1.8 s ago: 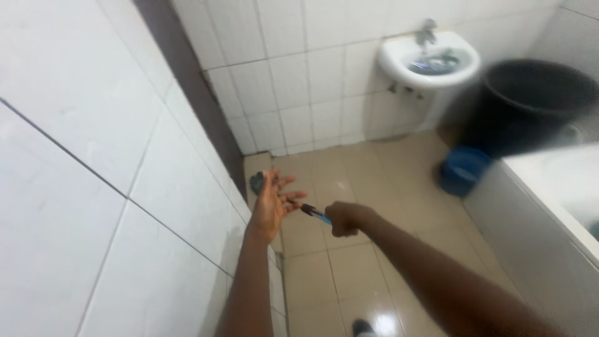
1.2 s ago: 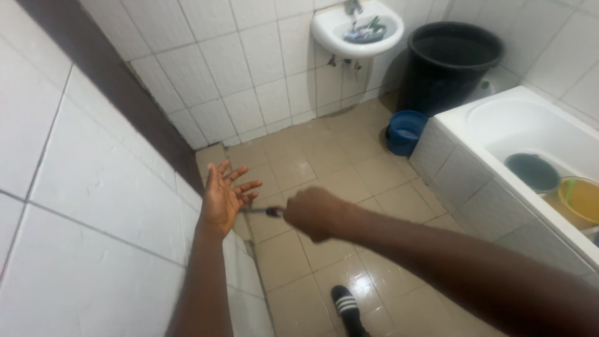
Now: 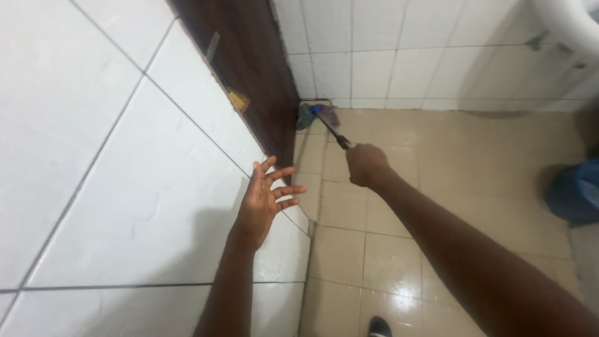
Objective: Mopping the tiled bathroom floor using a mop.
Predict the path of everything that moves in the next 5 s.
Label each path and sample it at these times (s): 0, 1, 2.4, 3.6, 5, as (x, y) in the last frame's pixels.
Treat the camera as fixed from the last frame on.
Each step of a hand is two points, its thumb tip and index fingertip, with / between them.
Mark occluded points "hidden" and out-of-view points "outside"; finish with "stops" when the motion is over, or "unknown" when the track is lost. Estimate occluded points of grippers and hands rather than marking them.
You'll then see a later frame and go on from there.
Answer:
mop with blue-grip metal handle: (330, 129) (322, 236) (345, 170) (432, 248) (527, 171)
left hand: (253, 165)/(275, 158) (244, 208)/(278, 192) (283, 152)/(303, 151) (319, 192)/(343, 185) (384, 104)/(393, 119)
right hand: (357, 172)/(358, 167) (391, 296)/(386, 284) (373, 238)/(374, 222) (485, 322)/(492, 332) (533, 220)/(524, 228)

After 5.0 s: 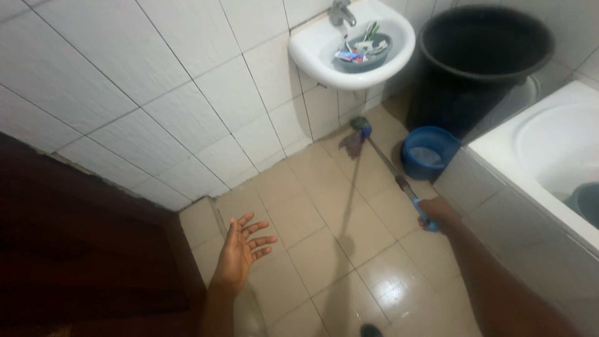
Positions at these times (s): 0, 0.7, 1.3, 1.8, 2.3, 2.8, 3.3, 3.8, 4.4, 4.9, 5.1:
mop with blue-grip metal handle: (388, 166) (385, 211) (362, 168) (385, 102) (382, 114) (385, 147) (378, 151) (393, 116) (388, 111) (383, 141) (386, 178)
left hand: (231, 219)/(254, 214) (247, 185)/(274, 185) (199, 175)/(227, 176) (215, 143)/(234, 149) (218, 147)/(238, 152) (199, 172)/(223, 172) (210, 172)/(234, 175) (217, 152)/(237, 154) (210, 176)/(229, 177) (242, 192)/(262, 190) (263, 207)/(283, 206)
right hand: (416, 202)/(416, 211) (432, 271)/(434, 271) (363, 206)/(363, 207) (399, 136)/(402, 131) (394, 151)/(396, 151) (409, 200)/(410, 197) (385, 182)/(392, 183) (404, 153)/(410, 150) (392, 154)/(395, 150) (386, 190)/(387, 192) (390, 230)/(394, 225)

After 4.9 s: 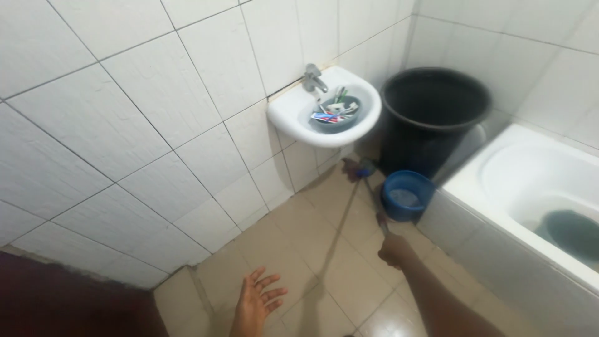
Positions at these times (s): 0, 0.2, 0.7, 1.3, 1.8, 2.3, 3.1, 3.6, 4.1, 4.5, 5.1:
mop with blue-grip metal handle: (373, 199) (385, 237) (418, 326) (408, 320) outside (401, 283) (358, 194) (361, 225) (393, 299) (413, 315) (369, 230)
left hand: (244, 277)/(264, 269) (273, 294)/(291, 287) outside outside outside outside/(375, 326) (339, 242)/(336, 227) (335, 277)/(333, 264) outside outside (357, 276)/(351, 269)
right hand: (386, 249)/(387, 250) (401, 293)/(402, 285) outside outside outside outside outside outside outside outside (568, 299)/(547, 296)

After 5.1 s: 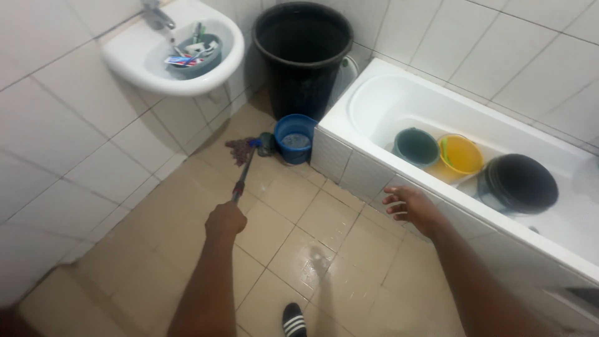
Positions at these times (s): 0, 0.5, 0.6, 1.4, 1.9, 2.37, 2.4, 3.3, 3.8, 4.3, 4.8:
mop with blue-grip metal handle: (245, 170) (240, 147) (239, 148) (267, 227) (297, 268) (260, 192) (258, 185) (250, 171) (295, 231) (347, 247) (305, 210)
left hand: (236, 216)/(233, 212) (236, 187)/(233, 184) (238, 190)/(235, 184) (249, 267)/(244, 264) (272, 298)/(256, 302) (243, 230)/(237, 225) (244, 225)/(238, 220) (243, 212)/(241, 213) (307, 266)/(298, 261) (390, 264)/(395, 274) (253, 225)/(256, 223)
right hand: (395, 190)/(386, 192) (396, 211)/(391, 213) (396, 212)/(391, 213) (432, 212)/(410, 217) (436, 227)/(420, 226) (385, 203)/(375, 205) (383, 200)/(372, 203) (385, 219)/(378, 219) (414, 253)/(404, 251) (415, 278)/(405, 286) (355, 238)/(359, 232)

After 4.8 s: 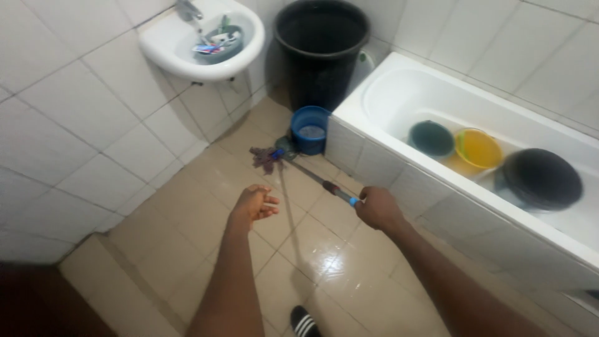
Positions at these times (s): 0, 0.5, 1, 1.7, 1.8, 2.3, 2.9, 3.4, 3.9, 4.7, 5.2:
mop with blue-grip metal handle: (314, 176) (289, 136) (293, 113) (323, 154) (327, 167) (389, 219) (287, 175) (257, 149) (278, 212) (274, 235) (213, 194)
left hand: (267, 189)/(270, 190) (181, 196)/(188, 197) (175, 239)/(181, 238) (215, 238)/(220, 235) (219, 242)/(224, 238) (201, 317)/(209, 310) (176, 319)/(185, 315) (149, 336)/(157, 326) (178, 326)/(185, 319) outside/(194, 331) outside
right hand: (358, 202)/(363, 198) (323, 148)/(332, 153) (324, 132)/(330, 129) (377, 175)/(370, 162) (391, 192)/(378, 183) (512, 217)/(487, 206) (345, 174)/(344, 163) (307, 165)/(303, 157) (350, 217)/(336, 210) (349, 219)/(351, 211) (257, 182)/(264, 175)

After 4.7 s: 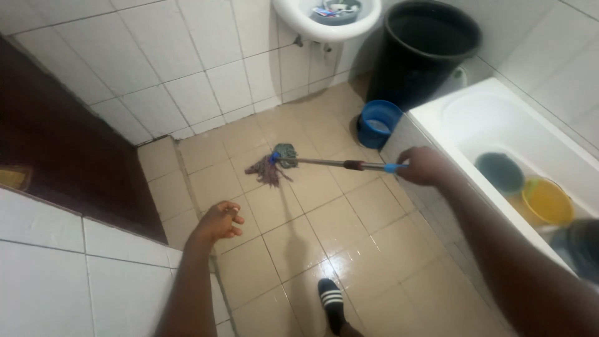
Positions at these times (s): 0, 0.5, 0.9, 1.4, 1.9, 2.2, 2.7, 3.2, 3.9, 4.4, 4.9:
mop with blue-grip metal handle: (329, 163) (291, 118) (289, 128) (327, 181) (345, 203) (307, 169) (253, 125) (257, 163) (325, 228) (290, 199) (241, 151)
left hand: (235, 208)/(240, 208) (183, 227)/(190, 228) (158, 201)/(169, 202) (198, 175)/(207, 175) (188, 198)/(195, 197) (196, 189)/(201, 189) (174, 182)/(173, 179) (177, 198)/(180, 193) (219, 207)/(223, 198) (205, 200)/(202, 191) (112, 150)/(137, 144)
right hand: (398, 171)/(401, 168) (329, 121)/(335, 120) (328, 159)/(328, 152) (416, 200)/(396, 187) (450, 201)/(450, 196) (389, 174)/(389, 170) (298, 131)/(296, 127) (309, 199)/(294, 185) (440, 248)/(423, 237) (370, 196)/(368, 197) (288, 152)/(289, 152)

